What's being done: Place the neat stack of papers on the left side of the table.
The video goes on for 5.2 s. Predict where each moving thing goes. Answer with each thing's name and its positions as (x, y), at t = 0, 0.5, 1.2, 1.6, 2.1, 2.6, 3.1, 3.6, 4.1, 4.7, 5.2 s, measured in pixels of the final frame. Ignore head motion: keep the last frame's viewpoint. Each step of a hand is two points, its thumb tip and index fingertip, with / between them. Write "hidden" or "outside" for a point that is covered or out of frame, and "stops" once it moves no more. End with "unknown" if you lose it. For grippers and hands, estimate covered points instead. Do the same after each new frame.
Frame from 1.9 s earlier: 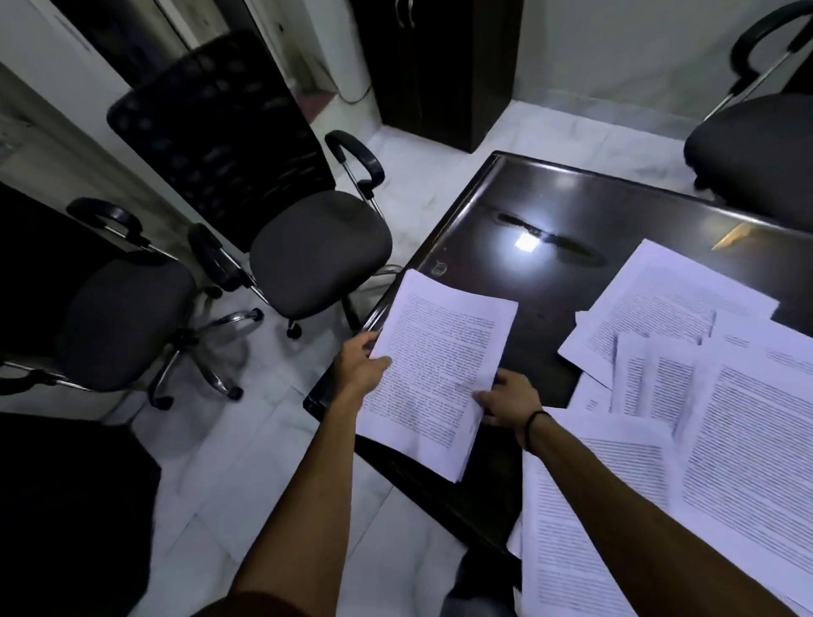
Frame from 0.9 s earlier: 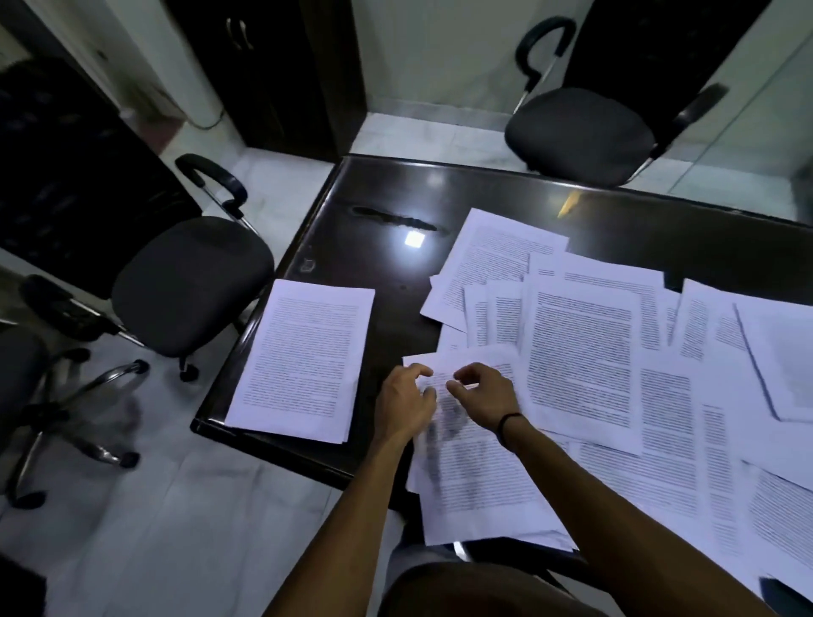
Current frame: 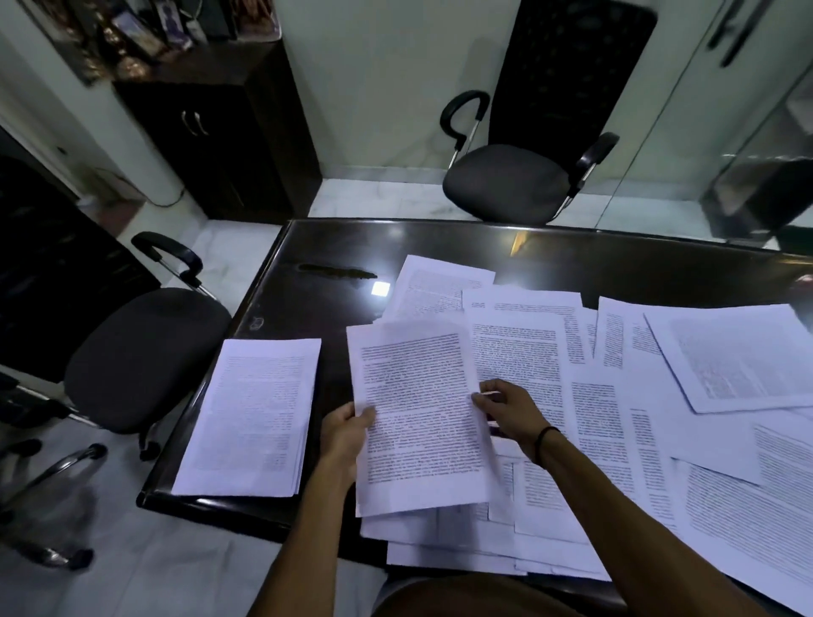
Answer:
gathered bundle of printed papers: (419, 415) (398, 386) (416, 357) (428, 367) (385, 370) (423, 388) (401, 395) (393, 387) (349, 379) (428, 372) (411, 368)
printed paper sheet: (521, 375) (510, 383) (465, 343) (458, 356) (467, 347) (428, 387) hidden hidden hidden hidden hidden
printed paper sheet: hidden hidden hidden hidden hidden (505, 357) (489, 378) (480, 379) (487, 373) (447, 342) (464, 324)
left hand: (375, 412)/(378, 408) (361, 378)/(358, 375) (380, 344)/(383, 340) (388, 353)/(389, 345) (374, 363)/(383, 350) (374, 336)/(398, 347) (373, 380)/(367, 371) (362, 373)/(358, 358) (315, 357)/(312, 348) (381, 349)/(399, 345) (365, 345)/(371, 341)
right hand: (472, 399)/(476, 397) (534, 400)/(569, 384) (506, 358)/(501, 359) (492, 366)/(488, 366) (505, 359)/(488, 352) (469, 383)/(464, 372) (500, 403)/(528, 384) (496, 403)/(536, 375) (526, 377)/(525, 376) (493, 367)/(506, 389) (513, 348)/(521, 377)

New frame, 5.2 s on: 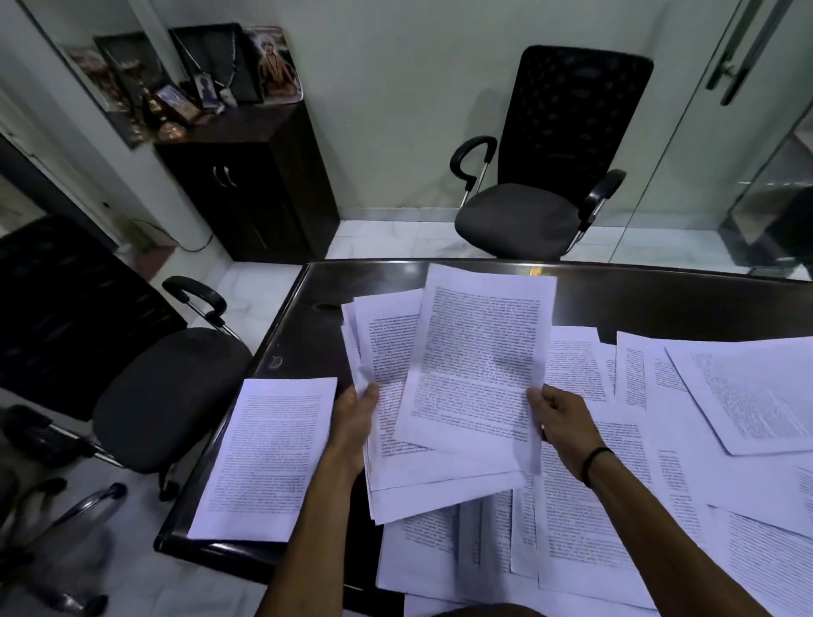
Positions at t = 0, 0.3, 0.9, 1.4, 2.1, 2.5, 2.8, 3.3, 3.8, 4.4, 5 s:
gathered bundle of printed papers: (426, 407) (425, 411) (454, 446) (458, 453) (530, 473) (500, 479) (474, 452) (508, 453) (528, 471) (469, 440) (522, 380)
printed paper sheet: (597, 496) (597, 496) (597, 496) (591, 493) (544, 471) hidden hidden hidden hidden hidden hidden
left hand: (379, 384)/(386, 381) (373, 387)/(380, 381) (415, 434)/(411, 424) (417, 447)/(414, 434) (472, 463)/(479, 449) (455, 470)/(455, 458) (434, 448)/(434, 435) (466, 427)/(464, 414) (480, 468)/(477, 448) (435, 444)/(429, 429) (476, 372)/(495, 365)
right hand: (528, 387)/(537, 417) (521, 392)/(521, 419) (544, 474)/(564, 460) (634, 509)/(664, 497) (588, 470)/(590, 463) (552, 473)/(559, 467) (594, 498)/(635, 458) (594, 430)/(588, 436) (561, 451)/(554, 435) (583, 432)/(616, 411) (618, 341)/(611, 341)

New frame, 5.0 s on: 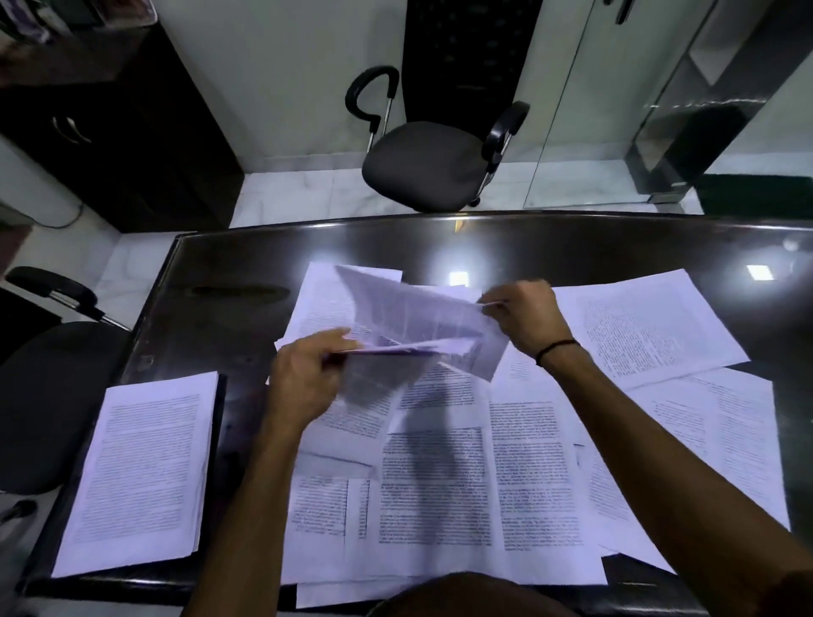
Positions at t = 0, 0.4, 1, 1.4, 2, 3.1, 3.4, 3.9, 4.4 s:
gathered bundle of printed papers: (387, 363) (393, 348) (364, 372) (341, 407) (322, 407) (348, 454) (336, 494) (296, 520) (321, 455)
left hand: (338, 361)/(357, 351) (355, 331)/(376, 312) (310, 376)/(294, 351) (294, 417)/(290, 398) (282, 419)/(276, 397) (282, 446)/(303, 437) (291, 501)/(290, 483) (247, 527)/(240, 505) (277, 447)/(273, 424)
right hand: (487, 307)/(481, 306) (428, 278)/(429, 276) (408, 351)/(406, 331) (431, 380)/(457, 359) (457, 371)/(463, 376) (400, 453)/(405, 440) (401, 477)/(411, 455) (450, 488)/(478, 458) (497, 463)/(492, 479)

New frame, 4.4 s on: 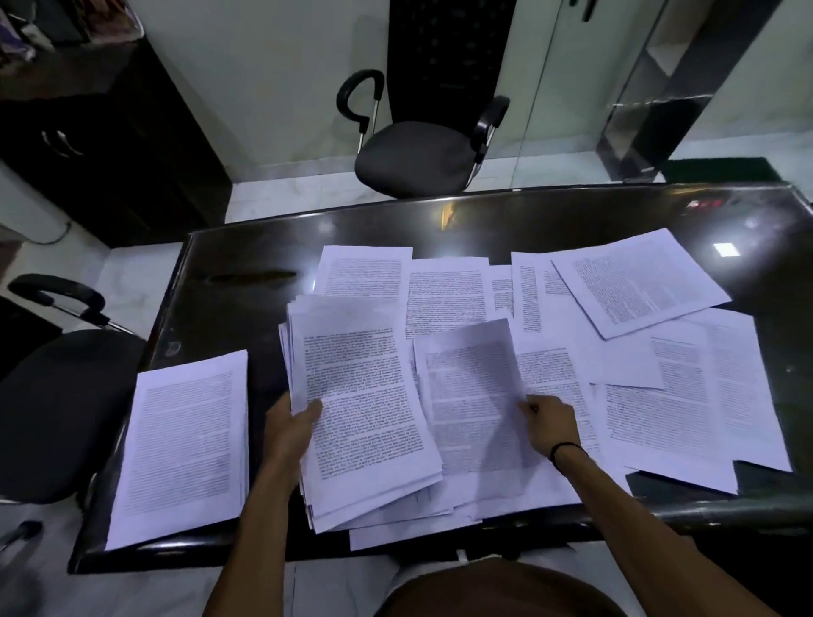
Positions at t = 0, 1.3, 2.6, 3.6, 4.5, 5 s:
gathered bundle of printed papers: (362, 407) (420, 348) (358, 413) (407, 380) (290, 384) (312, 350)
printed paper sheet: (362, 282) (362, 282) (362, 282) (362, 282) (359, 287) (364, 246)
left hand: (322, 400)/(314, 383) (383, 331)/(394, 318) (303, 418)/(299, 404) (344, 382)/(350, 365) (246, 389)/(234, 384) (273, 329)/(274, 325)
right hand: (522, 402)/(519, 417) (525, 242)/(511, 250) (474, 419)/(506, 380) (450, 350)/(445, 350) (379, 325)/(405, 303) (408, 257)/(415, 259)

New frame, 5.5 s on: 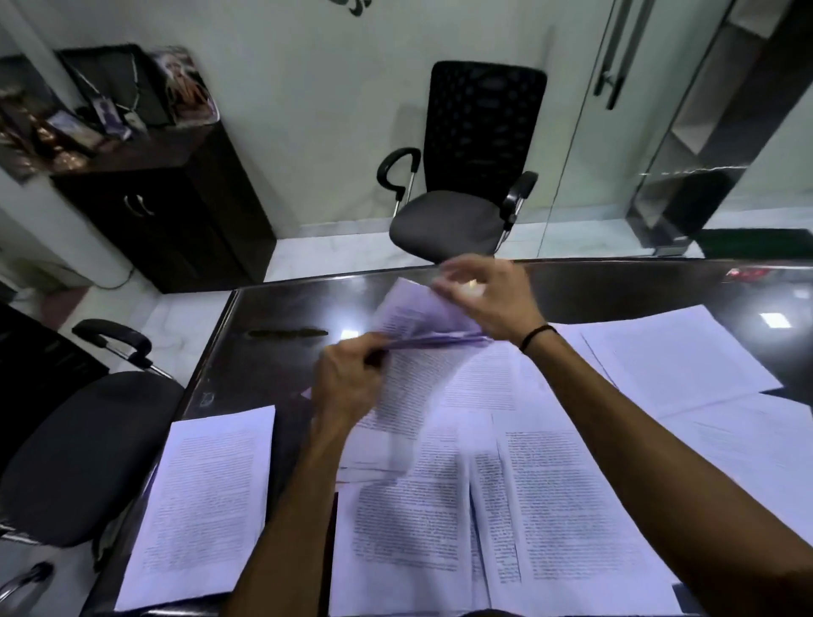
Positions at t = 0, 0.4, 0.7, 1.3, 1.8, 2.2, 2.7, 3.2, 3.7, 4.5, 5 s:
gathered bundle of printed papers: (406, 369) (405, 408) (419, 458) (454, 485) (445, 473) (432, 463) (517, 449) (570, 443) (570, 435) (556, 401) (590, 372)
printed paper sheet: (678, 360) (678, 360) (678, 360) (678, 360) (678, 360) (678, 360) (678, 360) (678, 360) (668, 362) (675, 335) (570, 373)
left hand: (378, 353)/(384, 344) (352, 404)/(330, 391) (374, 460)/(370, 438) (408, 486)/(406, 472) (403, 473)/(400, 459) (389, 458)/(385, 443) (470, 434)/(478, 425) (531, 425)/(514, 412) (536, 415)/(514, 409) (525, 383)/(502, 373) (540, 363)/(535, 354)
right hand: (453, 272)/(454, 273) (449, 392)/(446, 371) (446, 431)/(448, 395) (580, 500)/(617, 460) (596, 505)/(633, 476) (614, 455)/(611, 454) (559, 435)/(560, 431) (620, 418)/(620, 416) (699, 374)/(766, 383) (696, 361)/(700, 360) (636, 358)/(628, 351)

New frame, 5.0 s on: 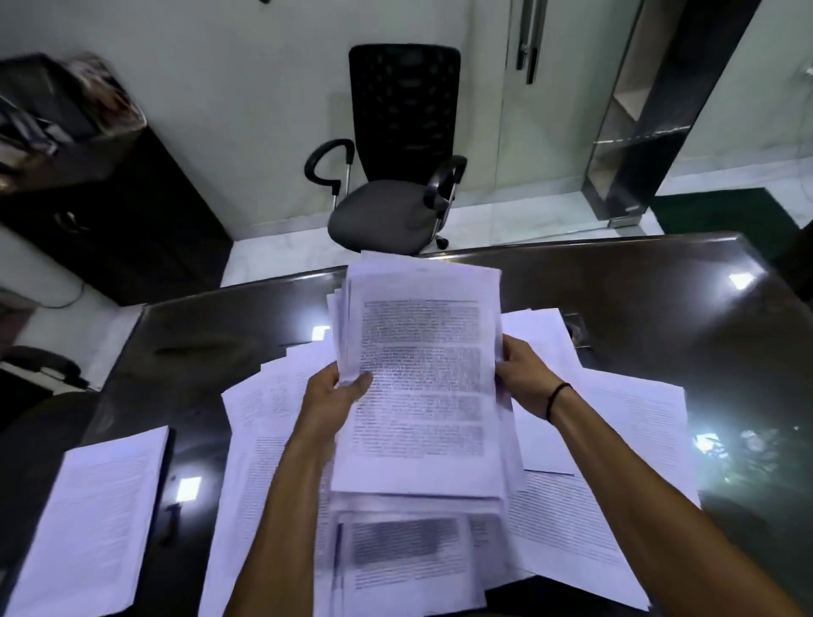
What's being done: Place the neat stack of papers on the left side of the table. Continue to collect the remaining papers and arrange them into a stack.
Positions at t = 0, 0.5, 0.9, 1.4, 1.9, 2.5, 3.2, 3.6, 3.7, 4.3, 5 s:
gathered bundle of printed papers: (422, 382) (393, 411) (385, 396) (389, 365) (370, 423) (376, 424) (385, 411) (381, 415) (371, 424) (211, 519) (71, 531)
left hand: (366, 378)/(366, 368) (342, 415)/(336, 395) (345, 418)/(342, 404) (336, 402)/(332, 403) (286, 384)/(307, 418) (314, 375)/(309, 382) (330, 401)/(326, 383) (327, 405)/(314, 370) (321, 418)/(306, 383) (159, 565)/(152, 520) (12, 563)/(18, 538)
right hand: (472, 363)/(465, 355) (431, 402)/(430, 371) (436, 383)/(434, 362) (434, 385)/(441, 382) (426, 363)/(436, 402) (420, 366)/(428, 376) (421, 386)/(423, 370) (405, 379)/(407, 358) (403, 393)/(403, 368) (246, 480)/(248, 459) (117, 515)/(117, 503)

